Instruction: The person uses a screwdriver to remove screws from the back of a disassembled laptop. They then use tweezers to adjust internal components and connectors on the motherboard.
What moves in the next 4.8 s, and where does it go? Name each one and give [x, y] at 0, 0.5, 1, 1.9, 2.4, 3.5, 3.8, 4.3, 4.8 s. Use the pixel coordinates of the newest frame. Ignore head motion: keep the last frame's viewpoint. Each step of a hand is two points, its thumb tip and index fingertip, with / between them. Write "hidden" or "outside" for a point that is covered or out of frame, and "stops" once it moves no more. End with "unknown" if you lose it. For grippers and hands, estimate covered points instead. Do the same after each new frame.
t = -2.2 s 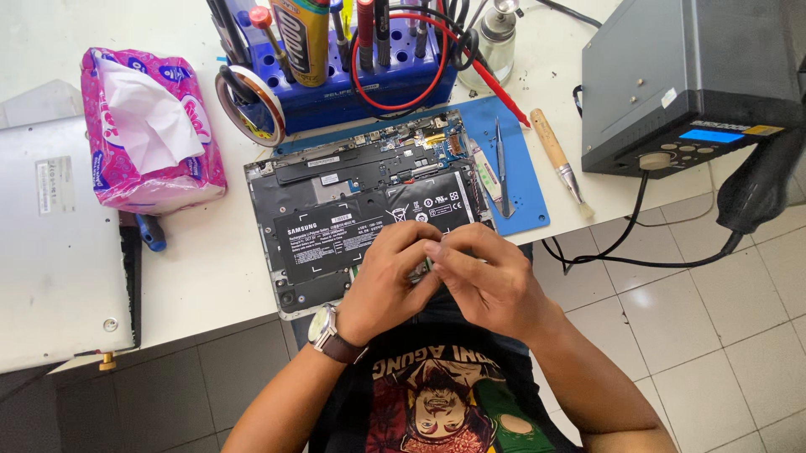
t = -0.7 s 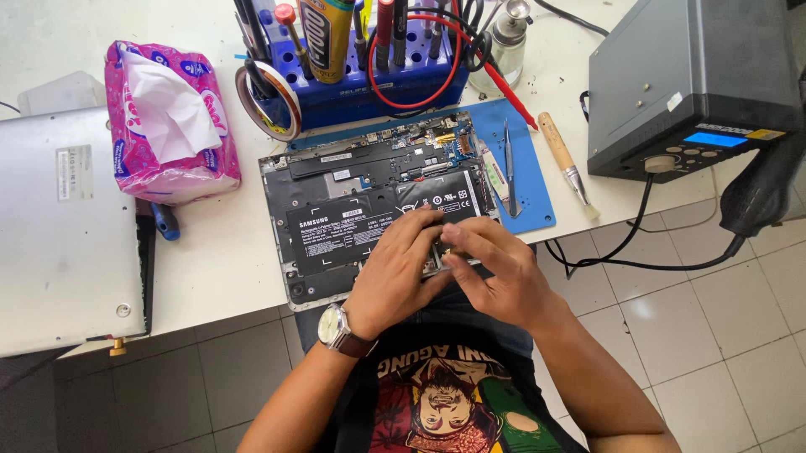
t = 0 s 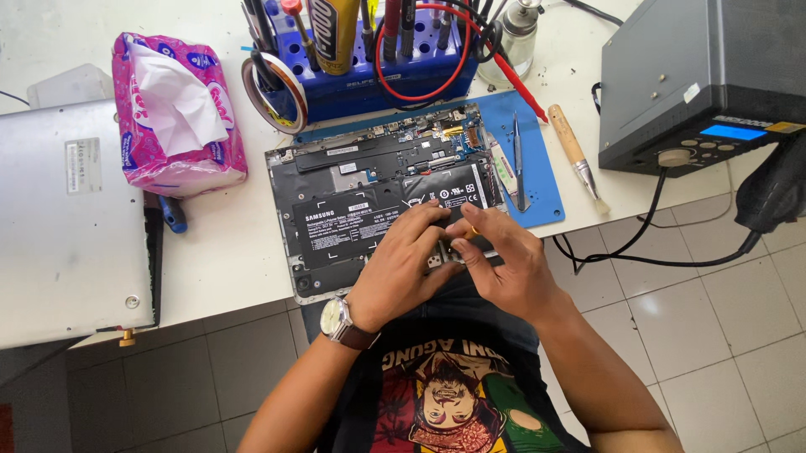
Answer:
gold precision screwdriver: [465, 237] [465, 241] [467, 235] [536, 201] [552, 193] [553, 166] [475, 201] [467, 207] hidden
left hand: [458, 265]/[446, 241] [459, 268]/[450, 242] [456, 267]/[445, 244] [453, 252]/[447, 250] [467, 236]/[457, 232] [455, 181]/[464, 168] [429, 240]/[436, 207] stops
right hand: [458, 244]/[463, 203] [463, 247]/[462, 214] [456, 246]/[461, 204] [536, 199]/[572, 156] [552, 191]/[592, 152] [547, 162]/[598, 117] [471, 204]/[493, 158] [463, 208]/[484, 166] [430, 228]/[439, 206]

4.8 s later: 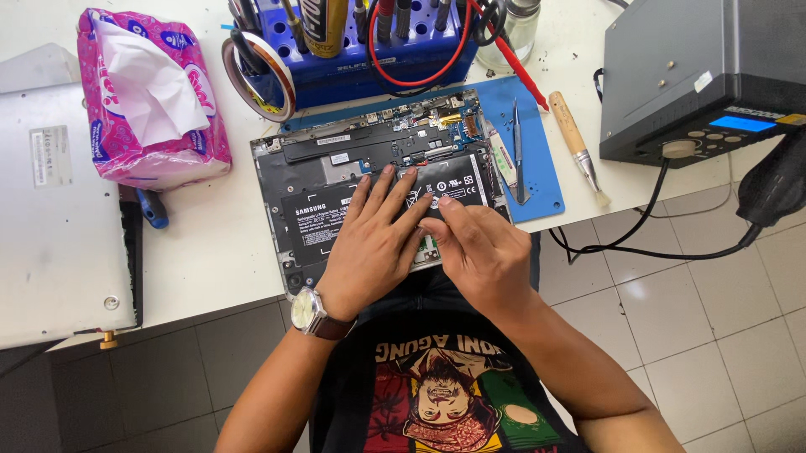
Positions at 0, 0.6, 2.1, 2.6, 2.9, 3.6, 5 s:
gold precision screwdriver: hidden hidden hidden [450, 217] [454, 216] [452, 220] [561, 159]
left hand: [426, 230]/[433, 196] [441, 246]/[449, 209] [446, 238]/[447, 229] [420, 234]/[435, 217] [407, 238]/[405, 212] [402, 236]/[406, 211] [484, 186]/[475, 187]
right hand: [428, 221]/[439, 200] [446, 226]/[443, 194] [433, 228]/[419, 209] [441, 220]/[444, 184] [446, 218]/[440, 186] [443, 224]/[440, 183] [574, 151]/[612, 116]

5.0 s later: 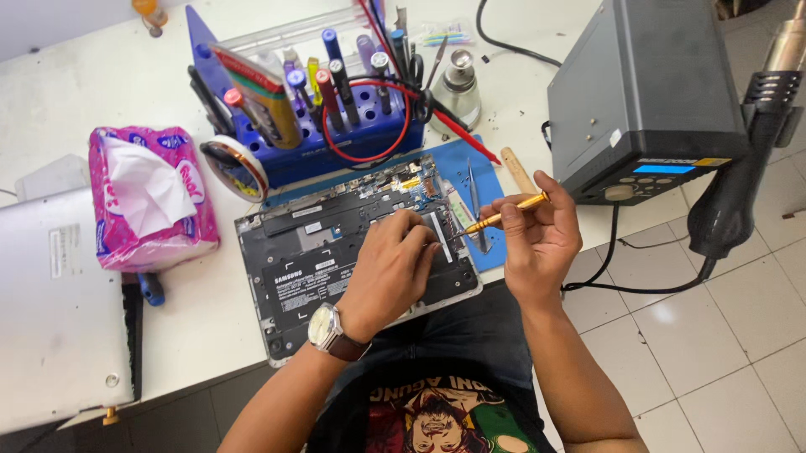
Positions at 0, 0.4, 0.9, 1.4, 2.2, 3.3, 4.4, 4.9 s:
gold precision screwdriver: [501, 215] [520, 184] [522, 197] [462, 218] hidden [332, 286] [311, 301] hidden
left hand: [436, 244]/[429, 246] [465, 183]/[455, 184] [432, 217]/[429, 201] [382, 301]/[365, 256] [376, 294]/[377, 269] [290, 265]/[282, 263] stops
right hand: [511, 207]/[539, 174] [527, 176]/[553, 149] [528, 187]/[566, 151] [459, 225]/[458, 191] [423, 279]/[421, 224] [323, 289]/[316, 266] [304, 309]/[311, 289] [292, 336]/[270, 339]

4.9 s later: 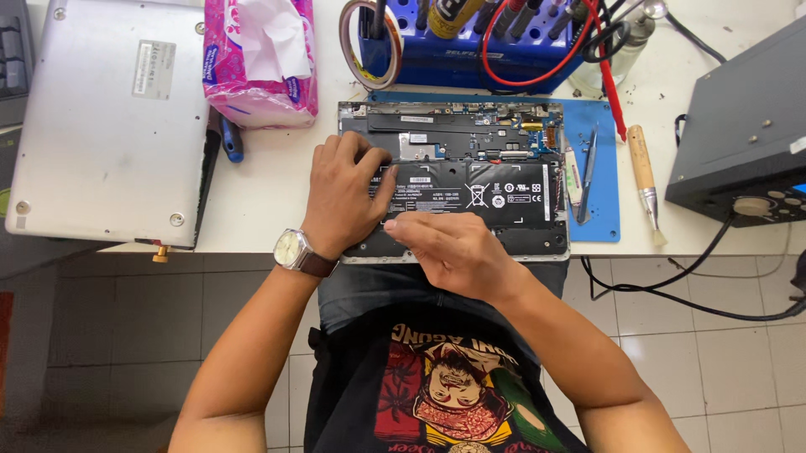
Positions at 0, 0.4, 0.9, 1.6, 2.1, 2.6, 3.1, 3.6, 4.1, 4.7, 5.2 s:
gold precision screwdriver: hidden hidden hidden hidden hidden hidden hidden hidden [425, 214] [485, 171] [493, 167]
left hand: [393, 168]/[387, 161] [391, 169]/[386, 163] [390, 169]/[385, 161] [391, 168]/[386, 162] [391, 169]/[386, 164] [393, 167]/[387, 161] [393, 167]/[387, 162] [392, 168]/[389, 161] [392, 165]/[385, 162] [388, 165]/[386, 158] [442, 207]/[439, 204]
right hand: [406, 234]/[391, 227] [404, 231]/[391, 229] [411, 225]/[393, 208] [412, 221]/[394, 198] [404, 225]/[392, 204] [394, 225]/[382, 203] [399, 235]/[389, 208] [404, 229]/[399, 200] [415, 221]/[408, 189] [494, 160]/[516, 120] [500, 155]/[522, 119]

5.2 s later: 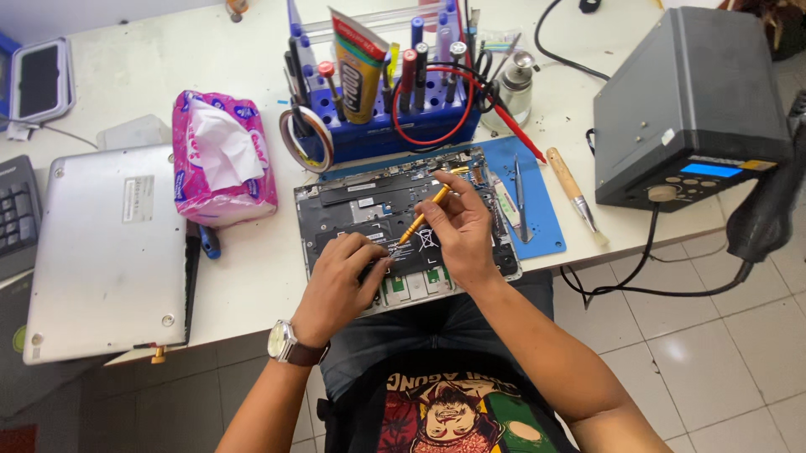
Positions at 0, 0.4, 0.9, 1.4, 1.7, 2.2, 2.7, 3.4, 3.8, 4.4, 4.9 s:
gold precision screwdriver: [423, 215] [491, 201] [581, 186] [581, 187] [526, 200] [376, 263] [376, 268] hidden hidden hidden [359, 293]
left hand: [388, 258]/[386, 257] [422, 245]/[419, 246] [510, 175]/[501, 175] [486, 189]/[498, 180] [351, 256]/[359, 235] [346, 284]/[353, 265] [347, 285]/[351, 265] [348, 286]/[353, 266] [349, 297]/[347, 259] [351, 306]/[343, 256] [340, 277]/[351, 250]
right hand: [426, 204]/[436, 172] [501, 191]/[525, 161] [589, 187]/[628, 173] [589, 186]/[629, 172] [537, 184]/[564, 160] [375, 261]/[379, 223] [375, 268]/[378, 235] [362, 283]/[358, 266] [348, 301]/[332, 287] [360, 306]/[348, 303] [356, 309]/[349, 307]

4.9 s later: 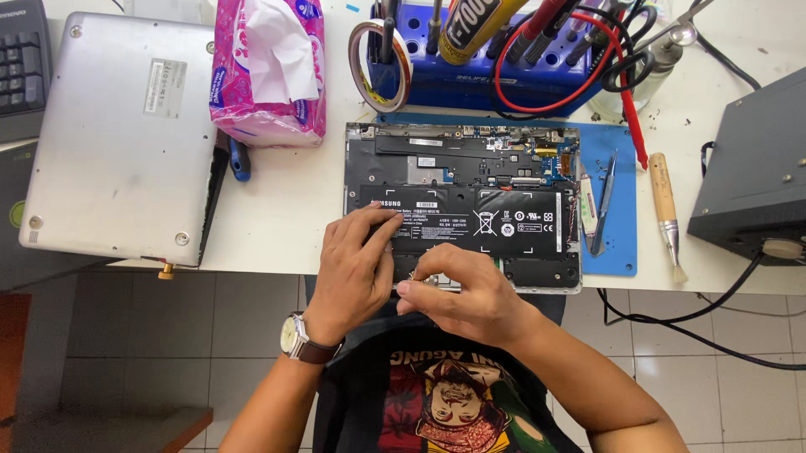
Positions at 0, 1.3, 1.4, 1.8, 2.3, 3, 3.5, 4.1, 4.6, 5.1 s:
left hand: [386, 244]/[405, 217] [372, 239]/[403, 223] [372, 238]/[405, 222] [371, 234]/[401, 220] [374, 241]/[400, 224] [414, 274]/[420, 267] [422, 286]/[422, 267] [407, 291]/[423, 263] [415, 288]/[421, 262] [416, 287]/[411, 269]
right hand: [406, 295]/[402, 294] [421, 278]/[401, 280] [420, 278]/[399, 278] [411, 268]/[393, 266] [404, 280]/[393, 274] [408, 276]/[387, 266] [411, 277]/[392, 267] [408, 283]/[392, 271] [406, 284]/[384, 259] [414, 289]/[390, 269]

